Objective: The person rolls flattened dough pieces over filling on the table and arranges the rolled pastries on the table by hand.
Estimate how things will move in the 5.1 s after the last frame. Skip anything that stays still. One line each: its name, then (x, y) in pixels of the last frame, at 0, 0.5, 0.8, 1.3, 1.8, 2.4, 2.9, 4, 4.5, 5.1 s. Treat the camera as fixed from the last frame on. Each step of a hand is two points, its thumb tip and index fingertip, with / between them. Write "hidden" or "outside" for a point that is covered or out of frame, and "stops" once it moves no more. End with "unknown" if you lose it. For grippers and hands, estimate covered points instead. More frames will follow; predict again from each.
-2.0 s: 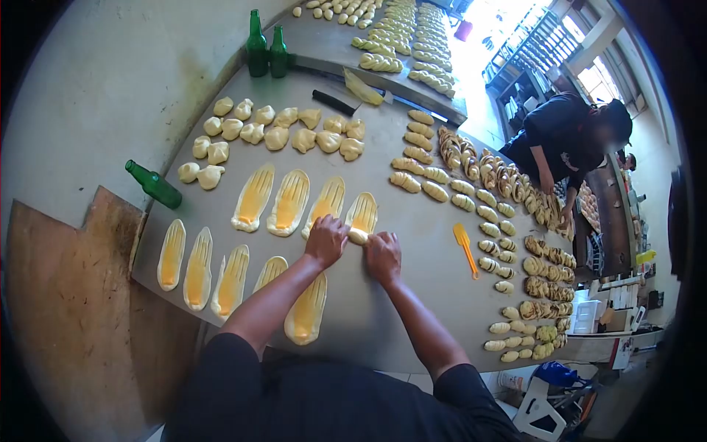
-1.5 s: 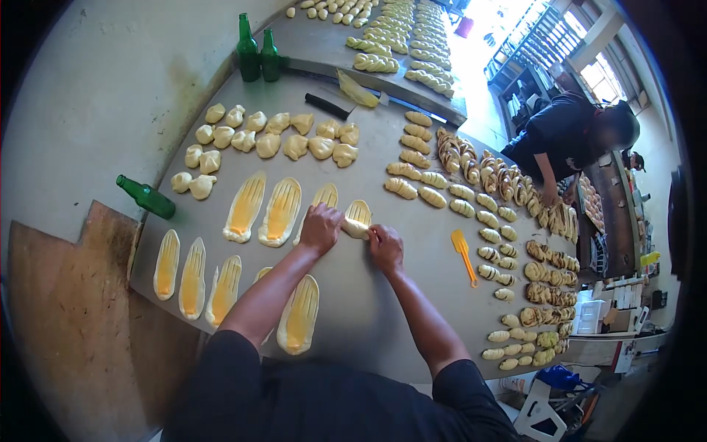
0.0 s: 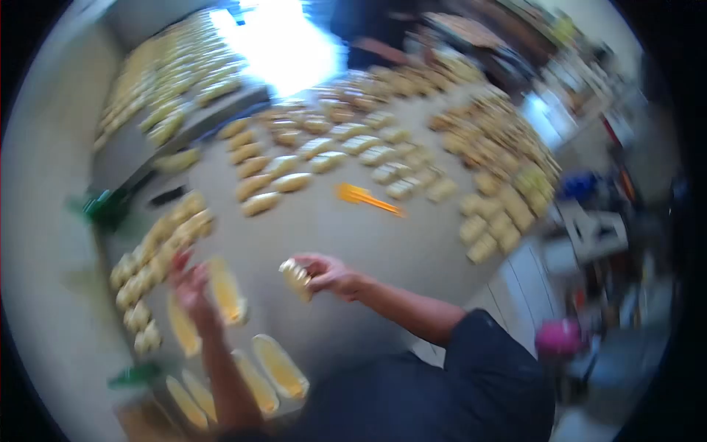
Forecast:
filled dough piece: (296, 278) (488, 271) (489, 264) stops
filled dough piece: (279, 366) (279, 366) (279, 366) (279, 366) (279, 366) (275, 362) (273, 355) (260, 336) (258, 327) (453, 226)
left hand: (202, 273)/(180, 251) (317, 315)/(313, 294) (324, 322)/(323, 296) (296, 368)/(297, 348) (284, 401)/(276, 394) (279, 396)/(272, 390) (270, 384)/(262, 379) (255, 352)/(245, 339) (256, 342)/(231, 319) (283, 343)/(266, 319)
right hand: (305, 286)/(291, 261) (484, 275)/(490, 265) (488, 267)/(495, 261) (489, 260)/(511, 244) (328, 390)/(323, 382) (298, 387)/(293, 383) (289, 373)/(286, 365) (274, 345)/(270, 333) (277, 332)/(264, 321) (451, 232)/(458, 218)

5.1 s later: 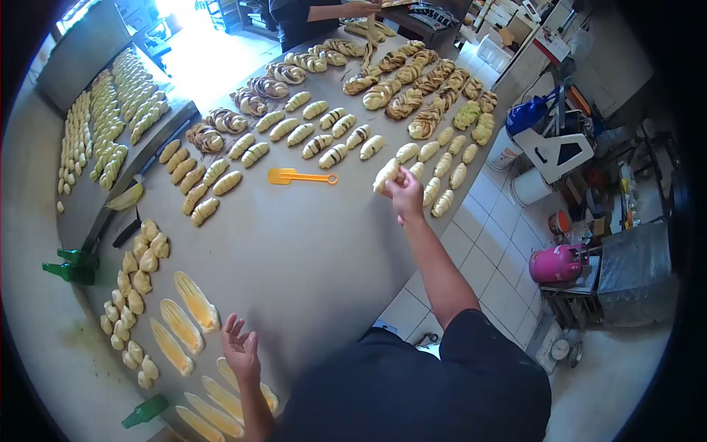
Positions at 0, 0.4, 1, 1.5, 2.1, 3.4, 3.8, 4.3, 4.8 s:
filled dough piece: (197, 302) (197, 302) (192, 301) (193, 295) (187, 288) (337, 252) (424, 232) stops
left hand: (253, 334)/(232, 316) (218, 354)/(203, 346) (201, 333)/(195, 332) (190, 319)/(183, 315) (182, 301)/(175, 296) (192, 308)/(172, 289) (245, 320)/(230, 302) (238, 414)/(228, 409) (257, 409)/(248, 407)
right hand: (386, 182)/(391, 167) (338, 203)/(344, 185) (209, 318)/(208, 316) (208, 303)/(204, 299) (192, 291)/(189, 281) (343, 258)/(336, 235) (422, 235)/(432, 222) (285, 366)/(277, 357) (270, 397)/(266, 394)

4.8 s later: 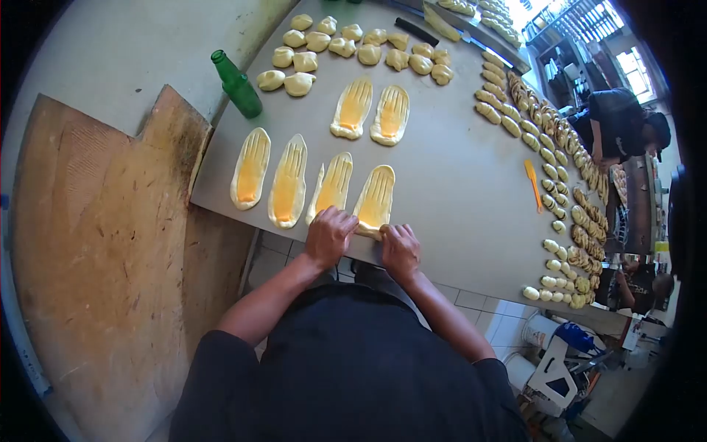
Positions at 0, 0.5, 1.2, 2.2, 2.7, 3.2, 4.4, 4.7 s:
filled dough piece: (374, 202) (376, 198) (383, 185) (438, 196) (537, 280) stops
filled dough piece: (390, 115) (390, 115) (390, 115) (390, 115) (390, 115) (390, 115) (397, 100) (394, 96)
left hand: (356, 233)/(355, 221) (356, 217)/(356, 208) (375, 193)/(372, 178) (417, 145)/(423, 104) (400, 134)/(401, 107) (378, 144)/(377, 131) (386, 105)/(385, 91) (387, 100)/(384, 85)
right hand: (378, 241)/(383, 234) (391, 224)/(389, 217) (391, 198)/(398, 184) (445, 200)/(443, 182) (539, 279)/(541, 281) (457, 182)/(460, 174) (404, 117)/(409, 109) (403, 108)/(408, 102)

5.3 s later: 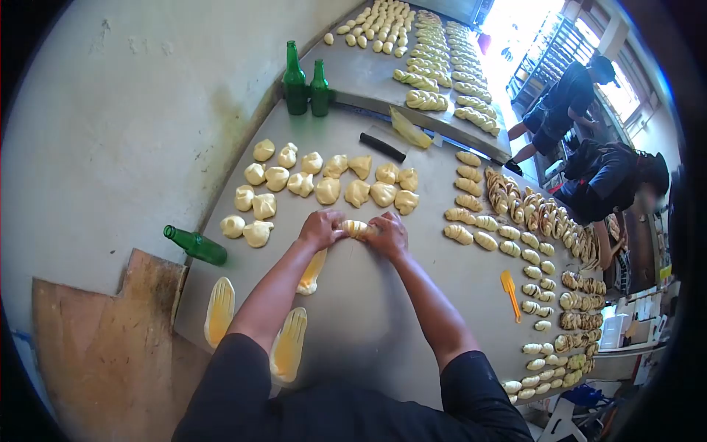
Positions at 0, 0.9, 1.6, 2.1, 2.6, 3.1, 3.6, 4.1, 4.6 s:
filled dough piece: (355, 229) (492, 358) (513, 373) stops
filled dough piece: (312, 269) (312, 269) (312, 269) (309, 254) (308, 249) (313, 237) (320, 229) (321, 212) (492, 345)
left hand: (345, 235)/(344, 219) (331, 295)/(330, 266) (285, 303)/(280, 285) (293, 273)/(289, 265) (293, 266)/(293, 254) (300, 240)/(299, 233) (312, 237)/(310, 217) (325, 221)/(327, 200) (283, 291)/(283, 266)
right hand: (363, 234)/(371, 221) (492, 362)/(502, 354) (422, 329)/(432, 314) (311, 285)/(316, 276) (315, 274)/(321, 263) (322, 250)/(329, 244) (323, 242)/(334, 229) (326, 225)/(331, 208) (495, 345)/(499, 340)

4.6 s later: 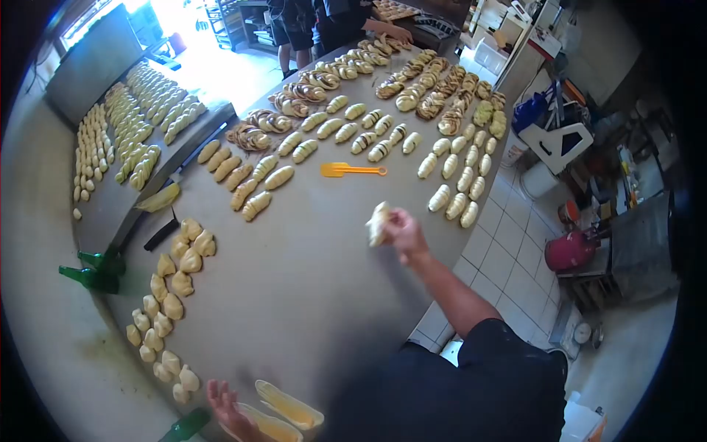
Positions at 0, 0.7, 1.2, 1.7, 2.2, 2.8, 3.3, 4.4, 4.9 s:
filled dough piece: (379, 224) (424, 193) stops
filled dough piece: (289, 404) (289, 404) (289, 404) (289, 404) (289, 404) (285, 404) (280, 404) (261, 393) (258, 379)
left hand: (225, 395)/(209, 382) (256, 387)/(241, 377) (269, 378)/(250, 362) (300, 369)/(280, 353) (292, 441)/(283, 438) (300, 432)/(293, 430) (292, 426)/(277, 424) (258, 404)/(246, 400) (253, 400)/(227, 387)
right hand: (380, 222)/(382, 211) (423, 170)/(432, 156) (415, 171)/(426, 151) (420, 199)/(418, 193) (342, 359)/(333, 356) (316, 416)/(313, 412) (307, 410)/(301, 407) (271, 390)/(263, 379) (269, 374)/(261, 367)

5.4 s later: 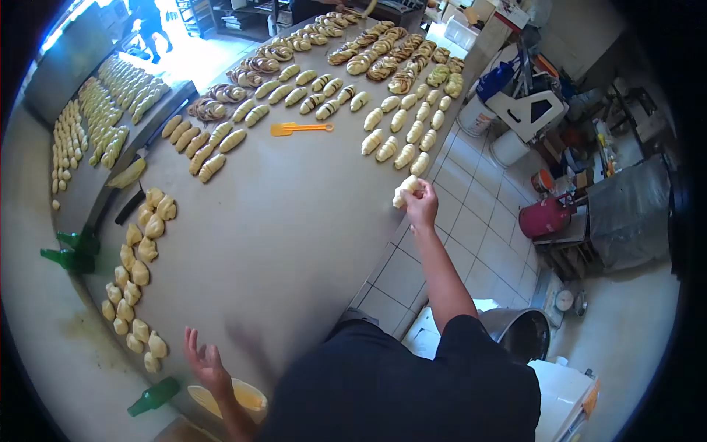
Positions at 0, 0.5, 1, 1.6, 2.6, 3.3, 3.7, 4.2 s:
filled dough piece: (245, 396) (245, 396) (223, 392) (218, 401) (202, 393) (182, 350) (380, 178) (329, 230)
left hand: (211, 349)/(191, 331) (220, 414)/(203, 409) (247, 409)/(235, 408) (235, 407)/(228, 407) (207, 384)/(196, 382) (177, 393)/(152, 388) (226, 367)/(205, 356) (221, 427)/(212, 425)
right hand: (402, 191)/(411, 180) (288, 293)/(281, 278) (257, 398)/(253, 394) (239, 390)/(233, 389) (210, 372)/(201, 367) (198, 337)/(191, 324) (382, 180)/(390, 168) (261, 280)/(249, 259)

